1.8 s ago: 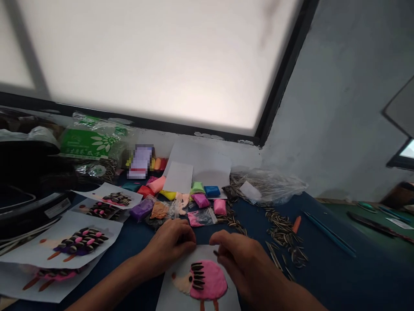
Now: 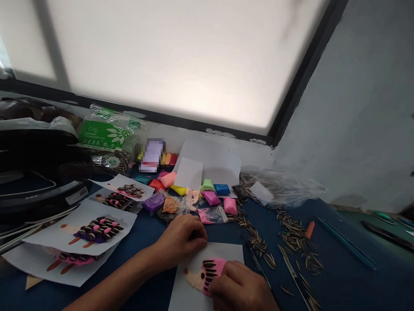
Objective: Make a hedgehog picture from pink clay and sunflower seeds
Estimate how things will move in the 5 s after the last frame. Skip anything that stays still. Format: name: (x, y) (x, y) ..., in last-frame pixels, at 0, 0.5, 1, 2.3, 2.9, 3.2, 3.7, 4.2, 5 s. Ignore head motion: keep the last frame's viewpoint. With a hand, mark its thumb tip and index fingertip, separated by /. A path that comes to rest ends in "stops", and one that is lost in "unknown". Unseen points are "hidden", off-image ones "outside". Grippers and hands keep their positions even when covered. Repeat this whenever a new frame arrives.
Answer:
paper with pink clay hedgehog: (208, 277) (208, 277) (208, 275) (225, 256) stops
striped sunflower seed: hidden hidden hidden hidden hidden hidden (232, 237) (241, 226) hidden
left hand: (202, 241)/(204, 245) (202, 241)/(204, 245) (201, 241)/(203, 245) (199, 242)/(201, 249) (198, 243)/(200, 249) (198, 242)/(203, 247) (195, 245)/(202, 248) (199, 239)/(204, 244) (206, 236)/(216, 220)
right hand: (220, 285)/(215, 298) (222, 284)/(215, 296) (218, 282)/(214, 294) (249, 234)/(234, 234) (243, 235)/(237, 238) (246, 232)/(239, 237) (237, 238)/(231, 239) (246, 228)/(236, 228) (245, 230)/(238, 230)

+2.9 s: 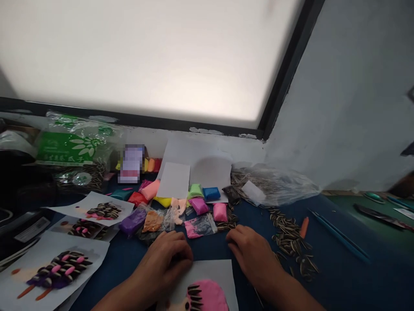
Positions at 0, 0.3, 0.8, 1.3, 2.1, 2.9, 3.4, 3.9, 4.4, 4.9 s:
striped sunflower seed: hidden hidden (220, 250) (232, 233) hidden hidden hidden hidden hidden hidden
striped sunflower seed: hidden hidden hidden hidden hidden hidden hidden hidden (206, 273) (198, 281)
left hand: (185, 260)/(187, 268) (184, 261)/(190, 266) (181, 264)/(188, 267) (186, 255)/(191, 261) (195, 248)/(205, 229) (196, 248)/(204, 230) (191, 244)/(202, 229) (190, 241)/(200, 240) (186, 266)/(198, 273) (188, 267)/(198, 275)
right hand: (235, 244)/(228, 247) (237, 240)/(230, 247) (226, 250)/(219, 253) (237, 236)/(227, 236) (236, 237)/(229, 237) (224, 242)/(219, 243) (238, 231)/(227, 230) (223, 248)/(217, 254) (215, 274)/(206, 276) (208, 275)/(202, 286)

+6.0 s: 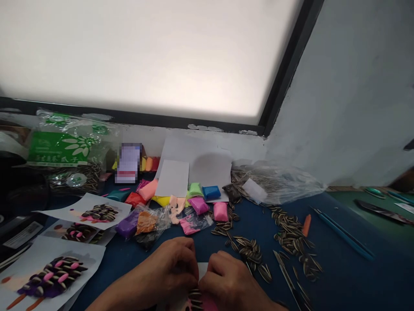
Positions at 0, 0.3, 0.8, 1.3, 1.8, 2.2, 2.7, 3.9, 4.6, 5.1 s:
paper with pink clay hedgehog: (197, 299) (197, 299) (201, 297) (201, 297) (201, 297) (201, 297) (200, 298) (200, 298) (200, 298) (204, 293)
striped sunflower seed: hidden hidden hidden hidden hidden (213, 277) (208, 279) (203, 286) (205, 287) (212, 286)
left hand: (189, 283)/(195, 292) (189, 282)/(196, 292) (189, 283)/(199, 291) (186, 273)/(201, 275) (189, 280)/(199, 290) (192, 276)/(199, 286) (192, 269)/(206, 283) (185, 274)/(208, 291) (187, 273)/(210, 289) (189, 270)/(207, 283)
right hand: (204, 280)/(209, 291) (205, 279)/(208, 290) (227, 243)/(218, 249) (217, 236)/(212, 238) (222, 264)/(211, 268) (218, 277)/(212, 281) (217, 276)/(209, 284) (215, 285)/(212, 289) (210, 286)/(210, 284) (231, 262)/(221, 264)

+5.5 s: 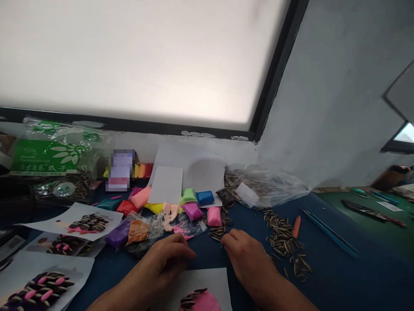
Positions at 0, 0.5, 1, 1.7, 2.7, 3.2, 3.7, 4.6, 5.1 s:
paper with pink clay hedgehog: (195, 302) (195, 302) (195, 302) (195, 302) (197, 299) (198, 292) stops
striped sunflower seed: hidden hidden hidden (218, 248) hidden hidden (207, 280) (201, 281) (199, 280)
left hand: (184, 259)/(195, 265) (175, 269)/(179, 273) (173, 273)/(181, 268) (175, 268)/(185, 266) (171, 275)/(183, 269) (174, 262)/(183, 264) (186, 256)/(196, 265) (178, 269)/(198, 274) (181, 269)/(201, 279)
right hand: (231, 245)/(223, 252) (222, 244)/(217, 245) (230, 244)/(224, 246) (224, 248)/(218, 253) (220, 251)/(212, 265) (223, 247)/(217, 258) (214, 277)/(209, 286) (210, 276)/(205, 288) (208, 273)/(206, 289)

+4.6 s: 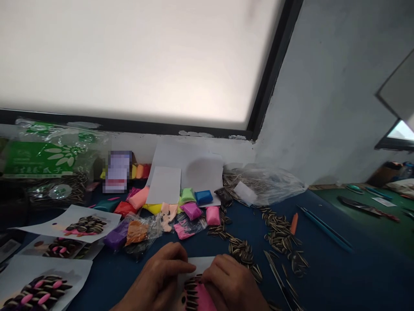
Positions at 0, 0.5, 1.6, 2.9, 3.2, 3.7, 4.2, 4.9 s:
right hand: (210, 275)/(204, 287) (207, 272)/(206, 288) (227, 249)/(219, 260) (218, 251)/(211, 259) (211, 281)/(208, 289) (209, 279)/(206, 292) (206, 282)/(207, 293) (208, 281)/(208, 290)

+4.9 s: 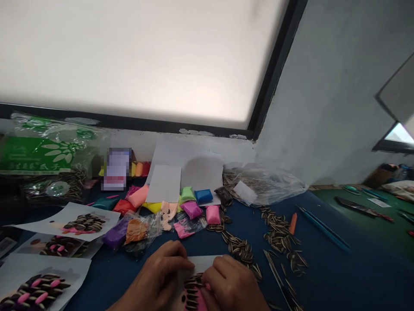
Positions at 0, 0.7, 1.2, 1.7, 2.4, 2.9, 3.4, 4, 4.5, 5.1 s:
striped sunflower seed: hidden hidden hidden hidden (223, 252) (217, 259) (204, 291) stops
left hand: (180, 267)/(195, 273) (181, 263)/(193, 273) (183, 265)/(193, 276) (182, 267)/(194, 277) (181, 265)/(193, 276) (182, 267)/(194, 277) (184, 262)/(197, 266) (189, 270)/(197, 265) (189, 272)/(197, 268) (188, 267)/(196, 266)
right hand: (208, 279)/(208, 289) (228, 231)/(222, 236) (227, 240)/(224, 242) (226, 239)/(220, 241) (226, 255)/(224, 259) (225, 259)/(218, 266) (210, 286)/(209, 298) (206, 286)/(207, 296) (203, 284)/(209, 295) (232, 243)/(230, 253)

